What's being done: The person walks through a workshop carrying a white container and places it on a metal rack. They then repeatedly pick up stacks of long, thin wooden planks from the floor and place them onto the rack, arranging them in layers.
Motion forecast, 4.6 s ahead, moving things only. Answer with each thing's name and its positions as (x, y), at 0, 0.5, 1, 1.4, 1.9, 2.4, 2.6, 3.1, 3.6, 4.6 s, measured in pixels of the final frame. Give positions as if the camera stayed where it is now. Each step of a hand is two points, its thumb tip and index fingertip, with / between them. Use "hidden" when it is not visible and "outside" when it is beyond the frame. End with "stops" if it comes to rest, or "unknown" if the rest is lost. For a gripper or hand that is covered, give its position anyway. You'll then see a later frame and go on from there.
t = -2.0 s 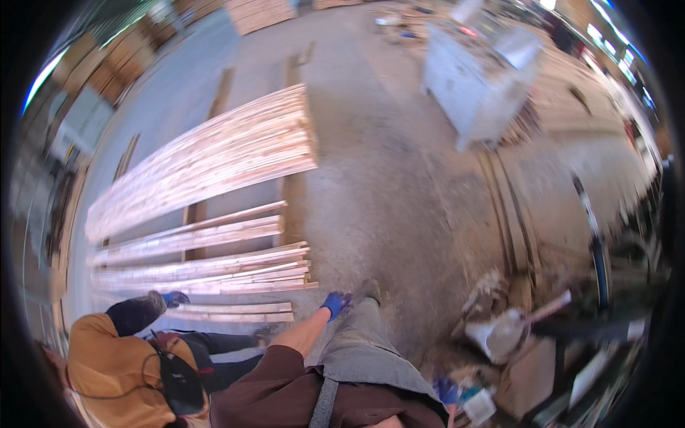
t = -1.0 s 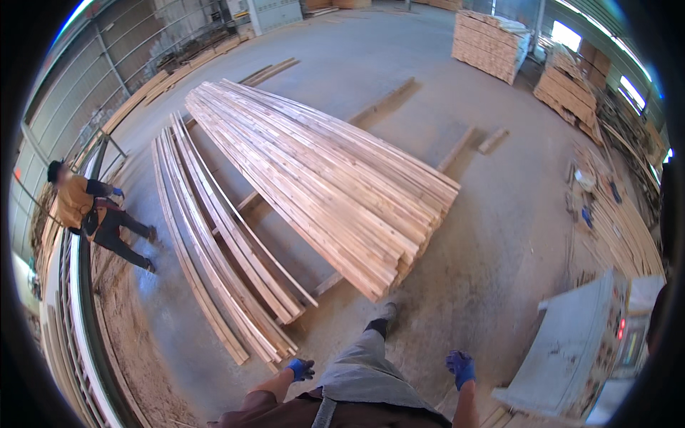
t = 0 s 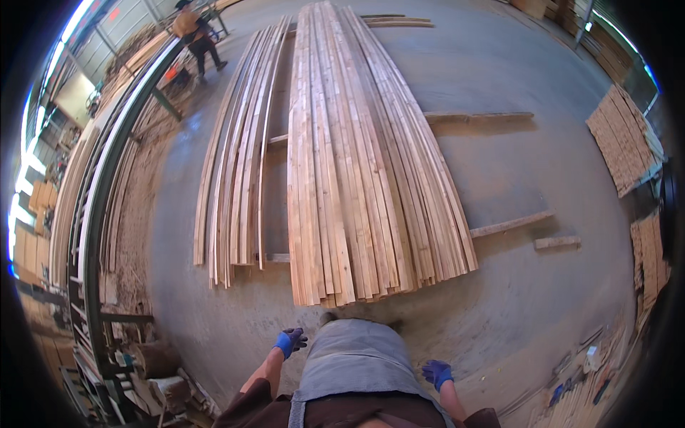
stack of long thin wooden planks: (296, 160) (296, 160) (296, 160) (296, 160) (322, 250) (313, 238) (308, 237) (302, 234) (309, 234) (303, 218)
left hand: (301, 329)/(302, 332) (294, 322)/(298, 324) (265, 300)/(270, 303) (293, 294)/(293, 295) (308, 279)/(316, 285) (298, 277)/(305, 288) (295, 277)/(302, 287) (291, 276)/(299, 287) (294, 282)/(299, 288) (303, 288)/(303, 280)
right hand: (430, 361)/(425, 363) (398, 329)/(396, 332) (313, 320)/(313, 322) (306, 316)/(308, 319) (317, 312)/(313, 314) (308, 310)/(300, 314) (307, 310)/(299, 315) (300, 304)/(290, 313) (301, 309)/(293, 316) (305, 309)/(304, 313)

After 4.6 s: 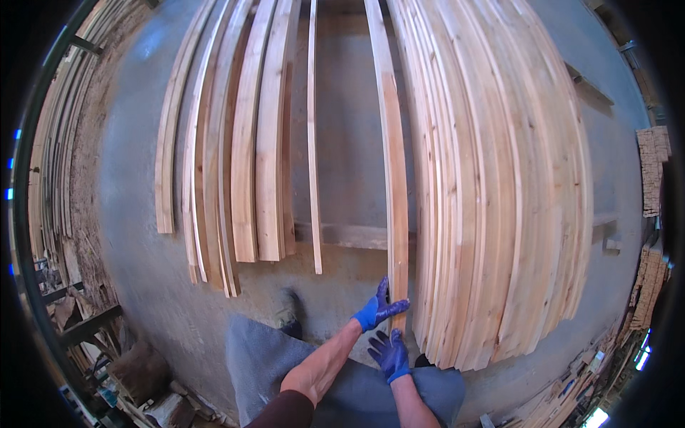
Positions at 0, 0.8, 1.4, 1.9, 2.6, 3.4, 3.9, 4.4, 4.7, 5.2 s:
stack of long thin wooden planks: (392, 144) (388, 42) (412, 67) outside (339, 23) (300, 211) (336, 25) outside outside (466, 18)
small bunch of pale wooden planks: hidden (522, 132) (522, 132) (522, 132) (516, 124) (536, 223) (616, 141) outside hidden (484, 7)
left hand: (407, 303)/(392, 276) (373, 366)/(370, 343) (345, 326)/(371, 320) (285, 294)/(311, 279) (308, 339)/(324, 316) (280, 333)/(300, 318) (291, 333)/(311, 319) (364, 297)/(379, 286) (336, 274)/(392, 280) (417, 267)/(444, 269)
right hand: (397, 332)/(387, 331) (419, 362)/(432, 347) (498, 316)/(513, 305) (524, 303)/(542, 292) (484, 316)/(507, 300) (507, 335)/(526, 316) (593, 308)/(606, 284) (618, 233)/(620, 211) unknown

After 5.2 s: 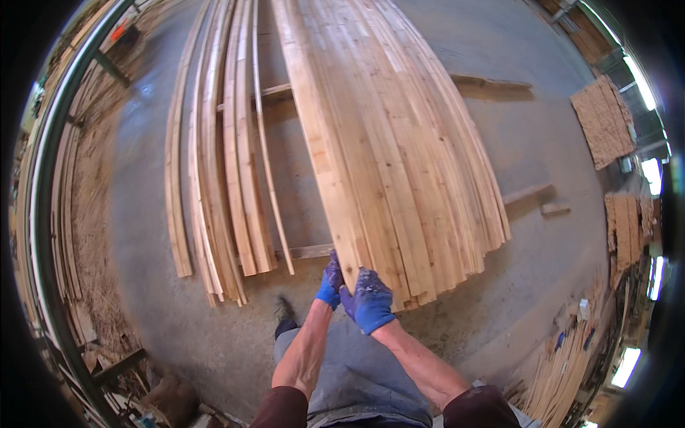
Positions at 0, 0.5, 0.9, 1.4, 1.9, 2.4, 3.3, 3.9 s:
stack of long thin wooden planks: (316, 160) (306, 154) (306, 162) (304, 146) (293, 125) (288, 155) (230, 171) (120, 176)
long thin wooden plank: hidden hidden hidden (445, 139) (445, 108) (454, 84) hidden hidden
left hand: (330, 251)/(349, 253) (327, 273)/(344, 276) (326, 282)/(342, 284) (340, 286)/(354, 286) (328, 286)/(342, 286) (318, 281)/(331, 283) (263, 265)/(282, 269) (170, 274)/(184, 278)
right hand: (342, 288)/(360, 273) (345, 309)/(357, 298) (371, 318)/(381, 298) (471, 271)/(477, 267) (483, 232)/(491, 223) (504, 220)/(514, 212) (248, 341)/(261, 324) (141, 336)/(150, 323)

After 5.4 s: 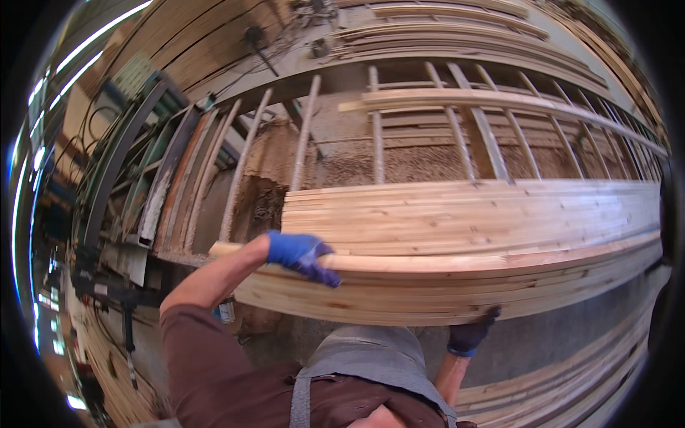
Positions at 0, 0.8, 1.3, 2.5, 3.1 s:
stack of long thin wooden planks: (449, 284) (462, 158) (494, 144) (416, 166) (386, 166)
left hand: (330, 283)/(334, 271) (366, 146)/(371, 152) (365, 149)/(355, 148) (377, 243)/(353, 218) (352, 274)/(337, 253)
right hand: (457, 310)/(491, 307) (481, 167)/(474, 172) (466, 160)/(458, 172) (418, 139)/(425, 141) (361, 149)/(359, 144)

